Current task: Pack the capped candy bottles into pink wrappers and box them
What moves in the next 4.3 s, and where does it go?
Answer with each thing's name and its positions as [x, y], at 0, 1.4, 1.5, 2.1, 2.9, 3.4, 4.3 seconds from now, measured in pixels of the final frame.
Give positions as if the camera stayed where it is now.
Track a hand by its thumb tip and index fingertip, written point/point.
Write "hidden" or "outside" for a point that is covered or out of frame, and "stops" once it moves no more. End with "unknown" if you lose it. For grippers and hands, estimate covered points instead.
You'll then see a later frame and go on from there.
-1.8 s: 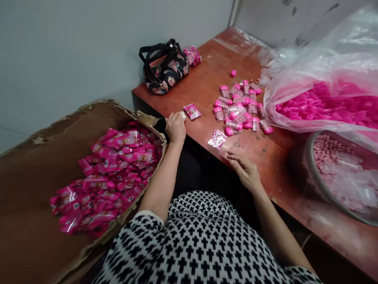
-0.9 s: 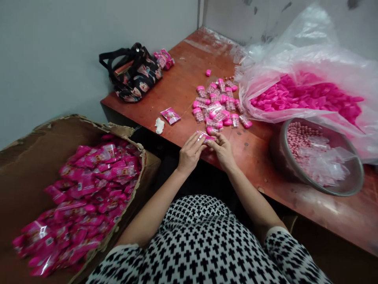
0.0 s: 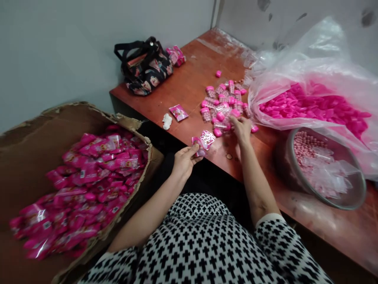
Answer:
pink printed wrapper: [198, 148] [208, 141] [208, 141] [209, 142] hidden hidden hidden
pink printed wrapper: hidden hidden hidden hidden [207, 140] [209, 138] [196, 154]
left hand: [199, 145]/[198, 149] [211, 148]/[209, 148] [211, 147]/[209, 150] [215, 150]/[213, 156] [197, 145]/[193, 135] [208, 143]/[211, 139] [198, 151]/[196, 155]
right hand: [233, 115]/[232, 122] [211, 160]/[213, 158] [212, 159]/[213, 158] [216, 152]/[217, 153] [218, 151]/[219, 154] [219, 143]/[221, 141] [225, 135]/[219, 131]

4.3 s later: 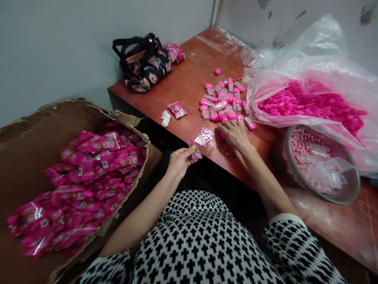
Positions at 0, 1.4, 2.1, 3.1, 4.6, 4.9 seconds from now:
pink printed wrapper: [194, 151] [191, 142] [203, 137] [197, 139] hidden hidden
pink-capped candy bottle: [226, 134] [204, 155] [208, 152] [202, 152] hidden hidden
pink printed wrapper: hidden hidden hidden [208, 136] [212, 135] [213, 149]
left hand: [196, 148]/[194, 151] [192, 139]/[195, 143] [208, 147]/[206, 151] [204, 149]/[203, 150] [207, 141]/[209, 138] [210, 147]/[208, 146]
right hand: [223, 132]/[217, 128] [206, 156]/[208, 158] [210, 153]/[209, 156] [207, 157]/[206, 153] [215, 138]/[219, 134] [214, 146]/[216, 138]

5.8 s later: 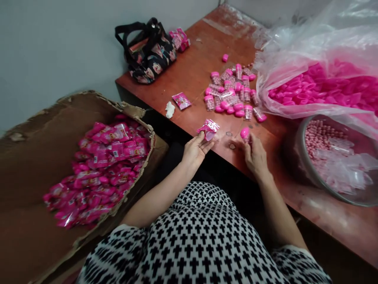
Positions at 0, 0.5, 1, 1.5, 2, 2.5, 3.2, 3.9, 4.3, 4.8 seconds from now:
pink-capped candy bottle: [246, 136] [216, 148] [214, 148] [214, 145] [209, 142] hidden hidden hidden hidden hidden
pink printed wrapper: hidden hidden hidden hidden hidden [208, 129] [212, 127] [219, 141] [212, 136] [203, 135]
pink-capped candy bottle: [259, 114] [259, 114] [259, 114] [259, 114] [259, 114] [259, 114] [259, 114] [257, 119] [255, 122] [253, 118]
left hand: [205, 132]/[206, 134] [207, 132]/[207, 137] [215, 137]/[213, 144] [216, 138]/[215, 143] [212, 145]/[212, 148] [146, 131]/[157, 129] [210, 132]/[212, 129] [217, 141]/[214, 142] [209, 134]/[208, 137] [201, 131]/[201, 133]
right hand: [247, 144]/[245, 135] [222, 152]/[217, 147] [220, 152]/[215, 147] [219, 151]/[219, 145] [214, 148]/[218, 147] [198, 146]/[199, 144] [220, 134]/[221, 133] [257, 111]/[253, 107] [255, 129]/[255, 120] [252, 120]/[256, 118]

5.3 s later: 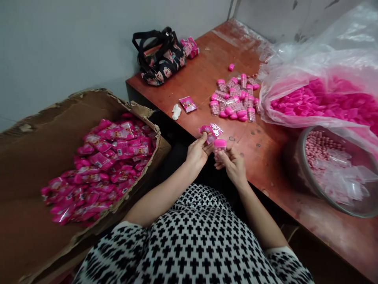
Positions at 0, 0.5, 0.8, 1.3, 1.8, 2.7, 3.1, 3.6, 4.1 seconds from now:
pink printed wrapper: [207, 133] [209, 133] [214, 132] [219, 134] [214, 135] hidden hidden hidden hidden
pink printed wrapper: hidden hidden hidden hidden hidden [215, 132] [223, 132] [220, 142] [214, 142]
pink-capped candy bottle: [251, 114] [251, 114] [251, 114] [251, 114] [251, 114] [251, 114] [251, 114] [251, 114] [261, 114]
left hand: [208, 132]/[208, 135] [211, 132]/[209, 136] [216, 133]/[215, 139] [222, 142]/[220, 148] [217, 142]/[217, 148] [213, 137]/[213, 131] [216, 137]/[218, 133] [221, 142]/[218, 144] [214, 137]/[211, 140]
right hand: [220, 152]/[219, 150] [218, 152]/[218, 150] [216, 152]/[216, 151] [219, 151]/[218, 151] [218, 154]/[217, 149] [225, 146]/[225, 151] [224, 135]/[229, 131] [242, 122]/[239, 124] [254, 118]/[256, 120]

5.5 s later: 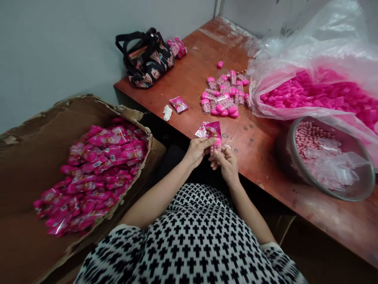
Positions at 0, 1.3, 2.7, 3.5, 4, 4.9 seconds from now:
pink printed wrapper: [213, 131] [205, 129] hidden hidden hidden hidden
pink-capped candy bottle: [216, 148] [210, 143] hidden hidden hidden hidden
pink printed wrapper: hidden hidden [205, 130] [205, 130] [207, 129] [206, 139]
left hand: [217, 140]/[215, 144] [209, 135]/[209, 139] [182, 131]/[181, 123] [176, 114]/[172, 112] [205, 132]/[208, 129] [208, 138]/[206, 142]
right hand: [216, 151]/[215, 150] [215, 147]/[215, 144] [217, 139]/[219, 143] [220, 142]/[222, 147] [220, 139]/[222, 142] [229, 105]/[223, 101]

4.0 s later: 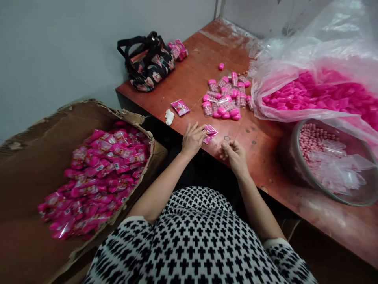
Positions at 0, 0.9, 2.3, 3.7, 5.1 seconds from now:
pink printed wrapper: [209, 132] [209, 143] [200, 135] [203, 133] hidden
left hand: [207, 135]/[210, 132] [211, 142]/[209, 145] [199, 133]/[200, 137] [211, 141]/[209, 146] unknown
right hand: [223, 142]/[225, 146] [232, 107]/[225, 103] [208, 154]/[211, 151] [213, 150]/[215, 148] [215, 136]/[220, 128]

